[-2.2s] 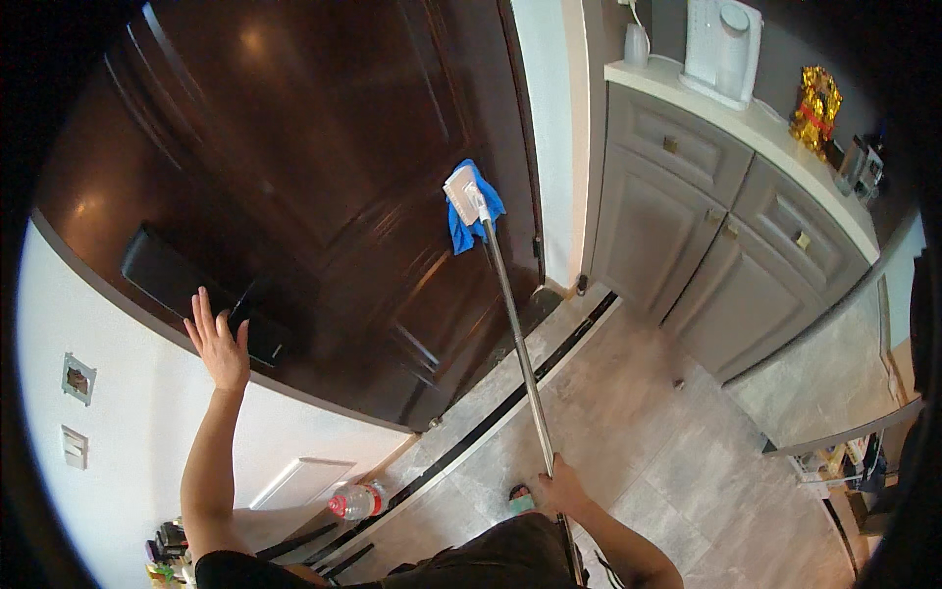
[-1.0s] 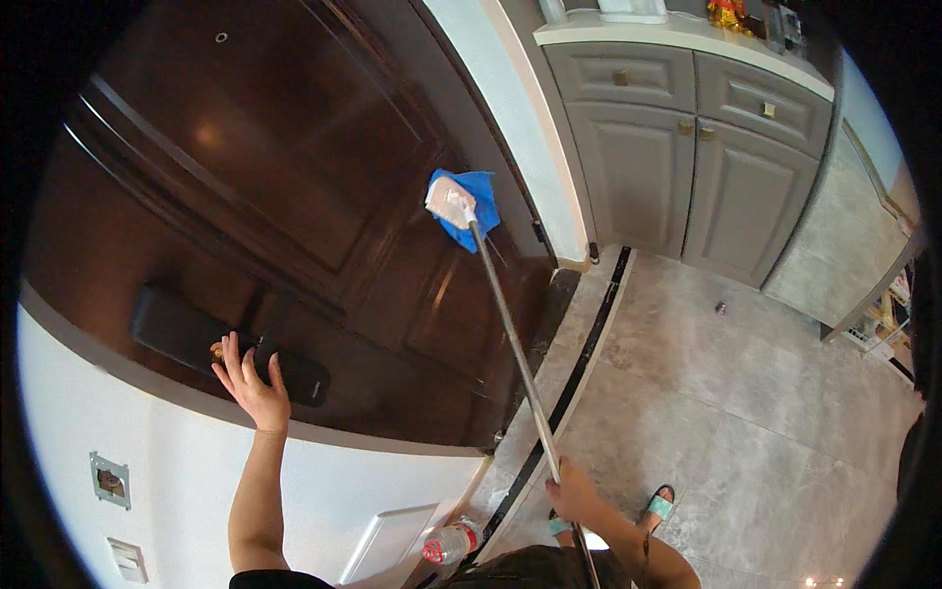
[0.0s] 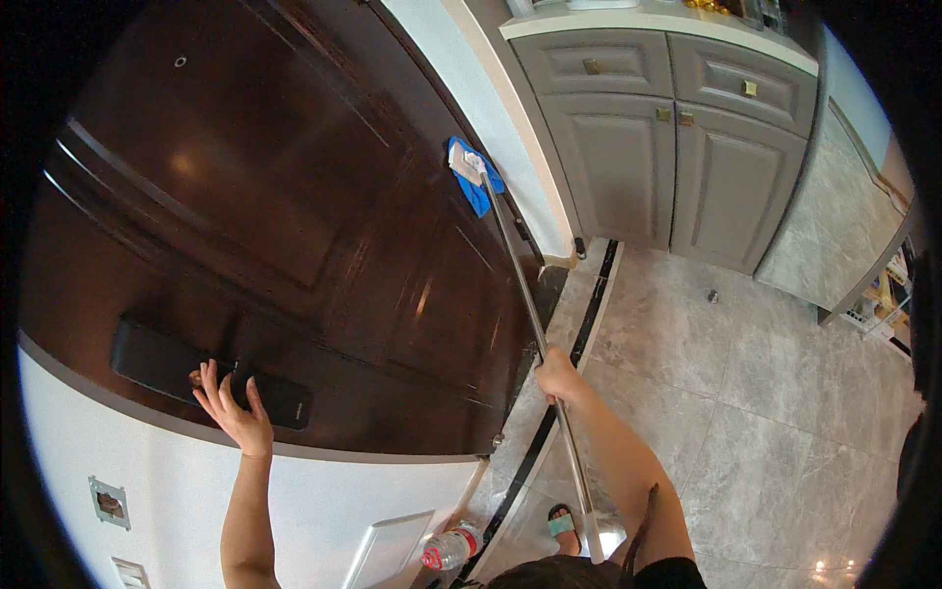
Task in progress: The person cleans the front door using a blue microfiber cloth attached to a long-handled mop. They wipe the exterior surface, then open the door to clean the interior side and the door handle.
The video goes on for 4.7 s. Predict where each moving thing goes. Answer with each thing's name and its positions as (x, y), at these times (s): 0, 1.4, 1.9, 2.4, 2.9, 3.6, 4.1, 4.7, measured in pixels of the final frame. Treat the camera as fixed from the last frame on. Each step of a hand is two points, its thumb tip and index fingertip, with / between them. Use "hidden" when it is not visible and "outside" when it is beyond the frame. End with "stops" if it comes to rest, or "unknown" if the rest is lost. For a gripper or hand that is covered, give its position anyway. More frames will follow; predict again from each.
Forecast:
long-handled flat mop: (540, 339) (555, 426) (552, 432) (558, 456) (530, 470) (507, 478) (472, 515) (480, 528)
blue microfiber cloth: (477, 178) (519, 314) (530, 328) (518, 351) (470, 387) (398, 390) (361, 449) (355, 479)
left hand: (243, 378)/(228, 373) (214, 389)/(203, 375) (214, 387)/(199, 371) (216, 378)/(202, 366) (235, 379)/(223, 368) (253, 370)/(234, 363) (260, 365)/(242, 359) (313, 446)/(294, 432)
right hand: (541, 370)/(545, 358) (555, 457)/(558, 458) (539, 433)/(546, 438) (559, 490)/(565, 491) (563, 557)/(571, 554) outside outside outside

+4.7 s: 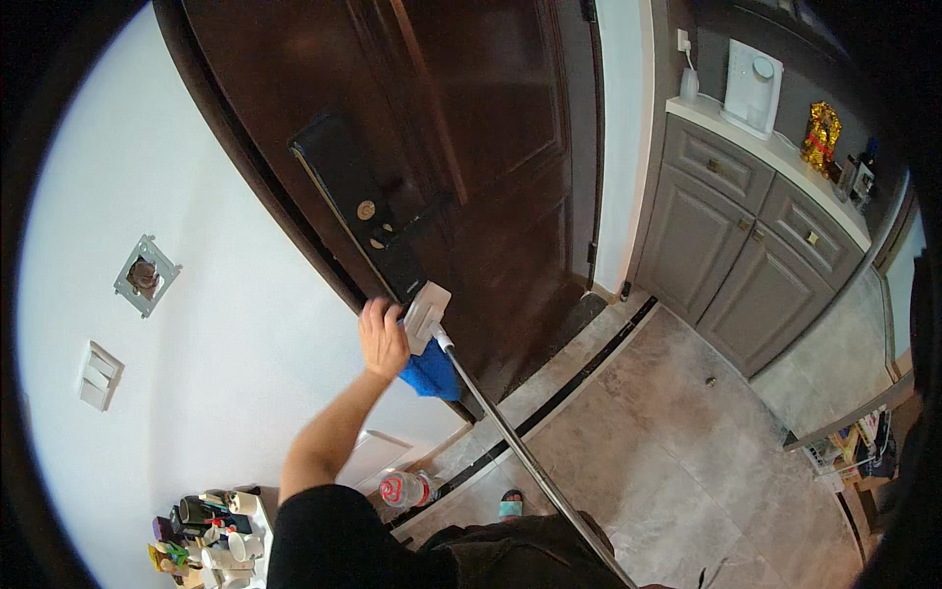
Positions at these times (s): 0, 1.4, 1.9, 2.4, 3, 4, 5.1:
long-handled flat mop: (518, 446) (647, 321) (649, 202) (650, 234) (698, 251) (692, 131) (749, 411)
blue microfiber cloth: (427, 368) (366, 301) (364, 210) (423, 305) (469, 395) (511, 315) (644, 295)
dark brown door with keypad lock: (449, 133) (449, 133) (449, 133) (485, 139) (490, 149) (546, 53) (667, 125)
left hand: (400, 325)/(396, 305) (388, 269)/(351, 236) (419, 206)/(394, 147) (458, 293)/(437, 246) (507, 387)/(502, 346) (553, 338)/(543, 263) (680, 327)/(686, 264)
right hand: outside (692, 496)/(701, 498) (675, 395)/(690, 400) (673, 410)/(685, 417) (701, 425)/(709, 428) (655, 291)/(654, 256) (774, 328)/(781, 317)

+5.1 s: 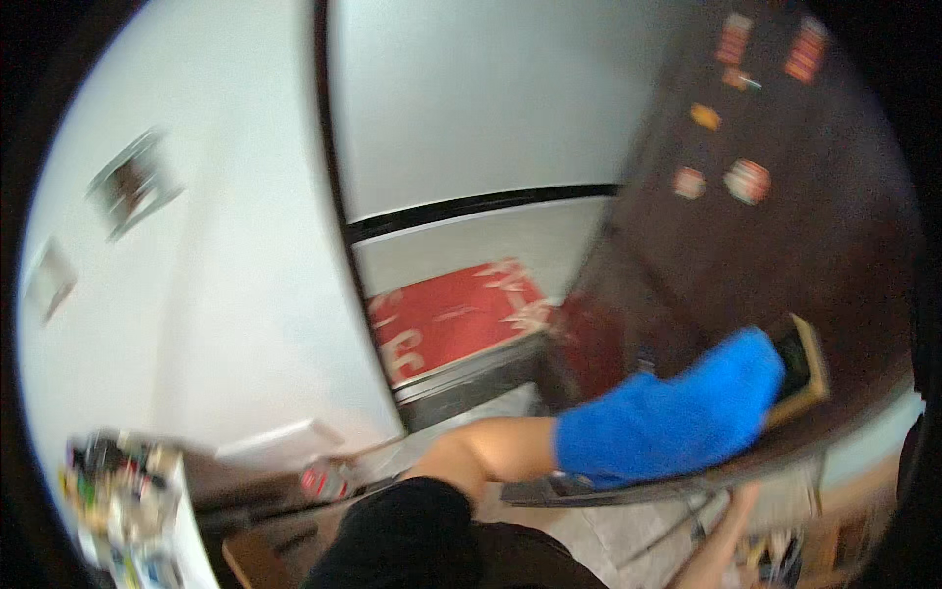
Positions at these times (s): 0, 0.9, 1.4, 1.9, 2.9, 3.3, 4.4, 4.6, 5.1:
long-handled flat mop: (692, 511) (720, 507) (727, 498) (765, 487) outside hidden hidden hidden hidden
blue microfiber cloth: (674, 417) (647, 484) (705, 412) (647, 418) (672, 427) (681, 426) (714, 409) (712, 404) (731, 392)
dark brown door with keypad lock: (729, 250) (763, 286) (774, 279) (767, 272) (767, 302) (762, 294) (755, 276) (756, 271) (763, 278)
left hand: (694, 454)/(720, 405) (703, 510)/(723, 487) (762, 406)/(774, 378) (696, 408)/(712, 382) (723, 417)/(716, 415) (729, 408)/(722, 410) (750, 386)/(742, 391) (751, 380)/(743, 384) (764, 378)/(772, 360)
right hand: (737, 450)/(744, 440) (763, 429)/(763, 422) (766, 424)/(764, 416) (760, 473)/(760, 467) outside outside outside outside outside

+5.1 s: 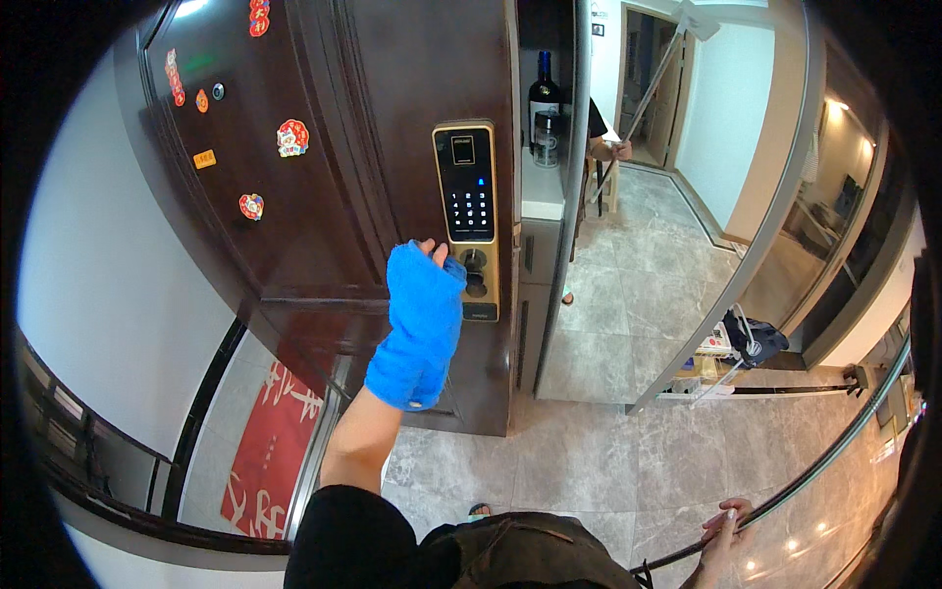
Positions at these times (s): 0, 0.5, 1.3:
long-handled flat mop: (874, 405) (875, 409) (854, 411)
blue microfiber cloth: (418, 325) (400, 417) (467, 451)
left hand: (448, 270)/(436, 245) (431, 413)/(436, 407) (488, 476)/(510, 440)

